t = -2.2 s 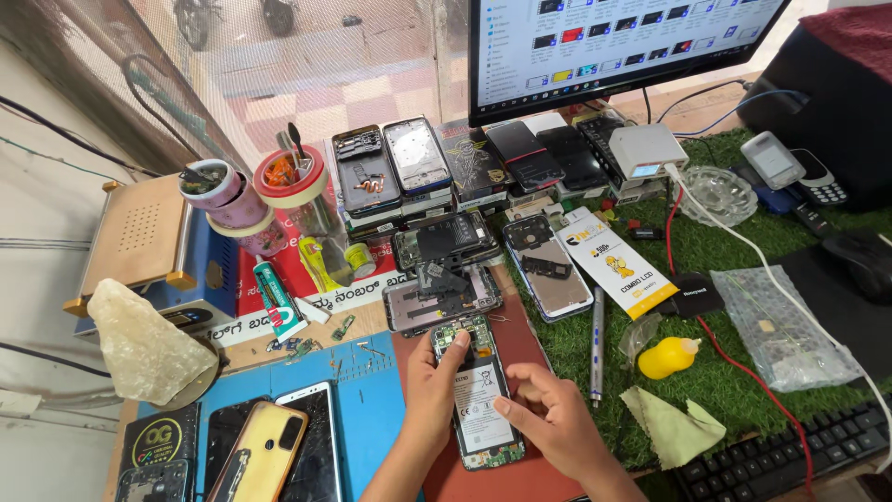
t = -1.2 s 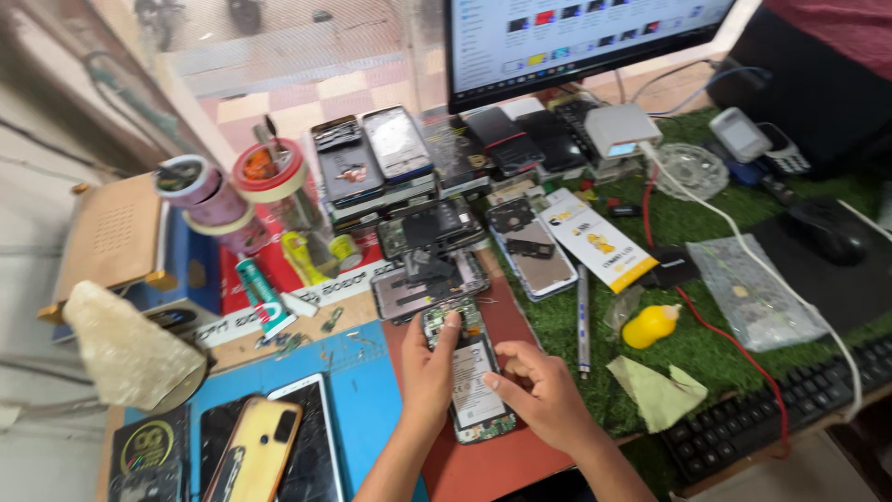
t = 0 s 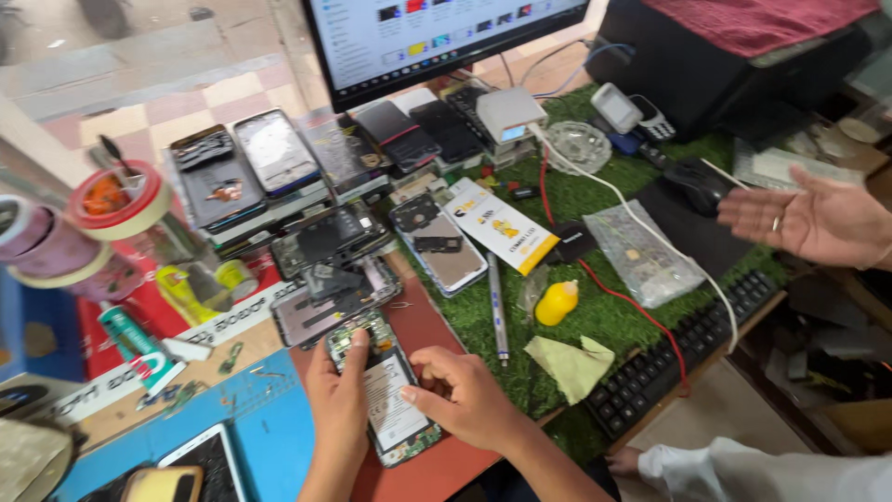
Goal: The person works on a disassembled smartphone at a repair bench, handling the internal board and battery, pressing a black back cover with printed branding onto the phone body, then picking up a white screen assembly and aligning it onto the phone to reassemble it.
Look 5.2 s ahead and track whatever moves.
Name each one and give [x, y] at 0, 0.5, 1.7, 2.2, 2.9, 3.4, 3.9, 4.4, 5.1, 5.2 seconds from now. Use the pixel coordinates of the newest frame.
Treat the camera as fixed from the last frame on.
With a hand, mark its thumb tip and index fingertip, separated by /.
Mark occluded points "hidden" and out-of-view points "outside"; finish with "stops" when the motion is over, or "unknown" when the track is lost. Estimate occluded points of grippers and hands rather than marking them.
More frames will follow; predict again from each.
right hand: [406, 393]/[409, 371] [406, 395]/[410, 372] [408, 393]/[410, 367] [409, 389]/[412, 364] [410, 388]/[408, 350] [411, 386]/[410, 359] [412, 386]/[423, 377] [491, 385]/[520, 334] [388, 374]/[410, 308] [388, 383]/[407, 317]

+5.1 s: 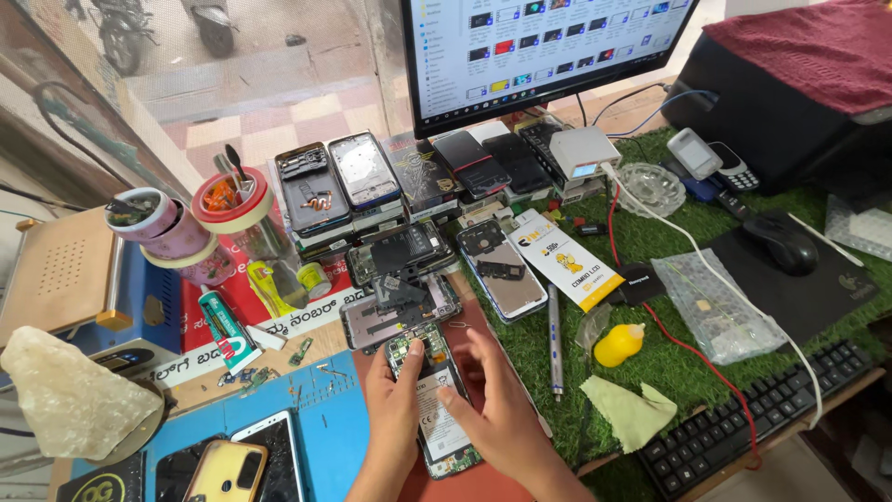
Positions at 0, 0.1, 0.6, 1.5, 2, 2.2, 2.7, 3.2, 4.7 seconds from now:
right hand: [443, 393]/[469, 332] [441, 402]/[465, 340] [439, 415]/[455, 350] stops

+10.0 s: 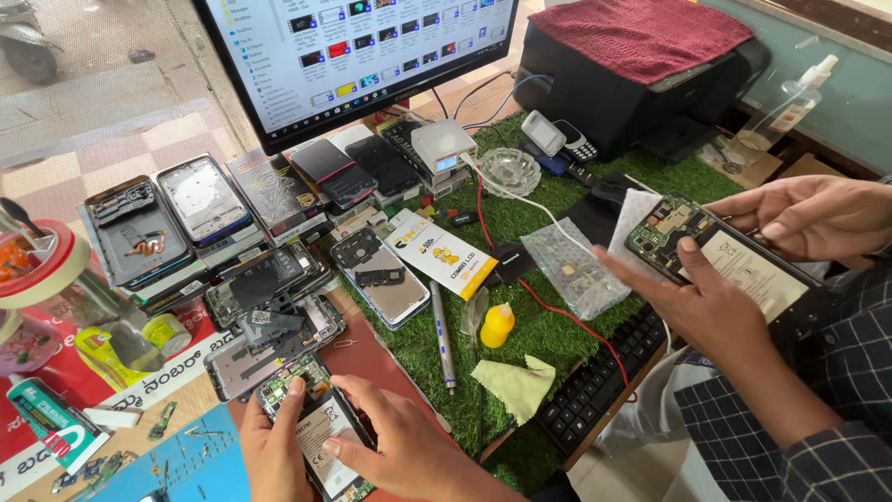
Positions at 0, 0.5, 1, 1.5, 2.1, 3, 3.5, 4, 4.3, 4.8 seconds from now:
opened smartphone with exposed battery and board: [319, 431] [320, 432] [322, 435] [321, 432] [325, 417] [328, 417] [332, 420] [335, 417] [336, 419] [332, 425]
left hand: [294, 384]/[292, 369] [294, 385]/[291, 372] [296, 383]/[294, 368] [294, 377]/[294, 362] [291, 370]/[295, 359] [287, 369]/[293, 360] [296, 371]/[294, 361] [303, 371]/[276, 363] [301, 370]/[266, 362] [302, 375]/[275, 366]
right hand: [329, 447]/[339, 379] [329, 449]/[337, 380] [330, 443]/[339, 375] [325, 441]/[329, 376] [350, 417]/[353, 370] [371, 406]/[374, 358] [371, 405]/[373, 360] [355, 415]/[354, 360] [354, 417]/[354, 363] [349, 424]/[350, 374]

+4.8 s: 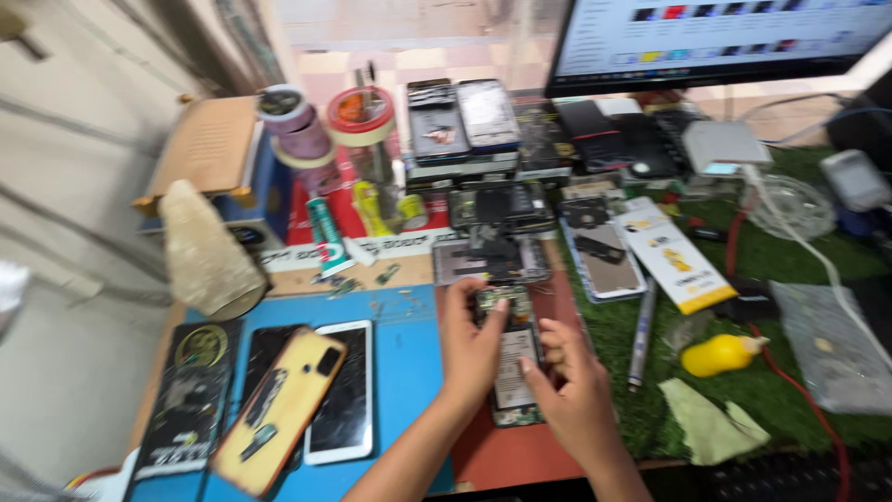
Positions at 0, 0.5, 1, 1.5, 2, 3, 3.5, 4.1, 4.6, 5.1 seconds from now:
dark phone back cover holding small parts: [435, 120] [435, 120] [435, 120] [435, 120] [435, 120] [435, 120] [435, 120] [429, 114] [440, 101] [485, 20]
left hand: [505, 301]/[485, 282] [513, 304]/[510, 289] [510, 304]/[509, 293] [510, 305]/[507, 293] [509, 304]/[506, 292] [511, 304]/[500, 285] stops
right hand: [526, 363]/[546, 323] [526, 363]/[541, 322] [526, 360]/[540, 324] [525, 361]/[539, 323] [523, 362]/[537, 324] [526, 360]/[544, 322] [515, 245]/[518, 226] [459, 149]/[452, 145] [476, 120]/[470, 117] [565, 38]/[559, 39]

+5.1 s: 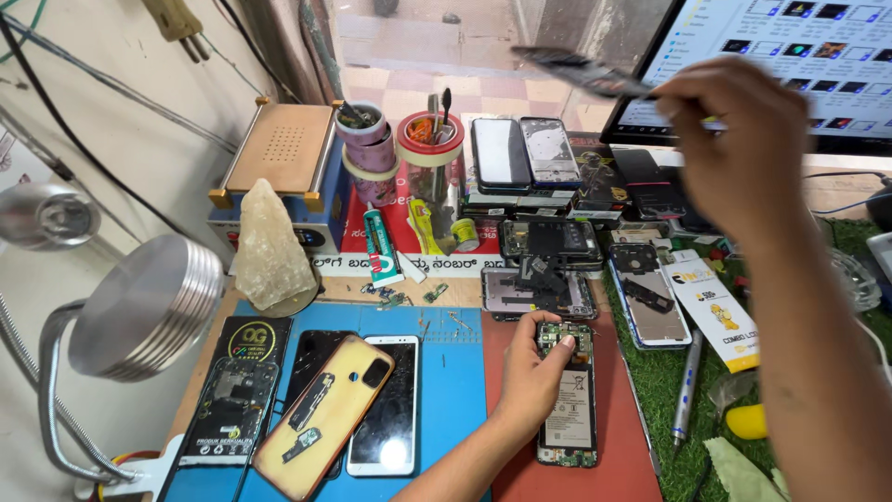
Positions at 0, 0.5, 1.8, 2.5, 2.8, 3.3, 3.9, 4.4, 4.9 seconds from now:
dark phone back cover holding small parts: [583, 72] [664, 27] [497, 155] stops
left hand: [570, 339]/[561, 322] [569, 340]/[561, 324] [567, 339]/[558, 323] [564, 345]/[553, 327] [560, 346]/[550, 326] [553, 346]/[546, 327] [555, 352]/[550, 327] [559, 359]/[560, 330] [564, 361]/[555, 333]
right hand: [675, 102]/[671, 103] [781, 81]/[773, 80] [552, 250]/[563, 219] [574, 403]/[588, 360] [578, 407]/[590, 370] [580, 408]/[595, 377] [577, 413]/[594, 390] stops

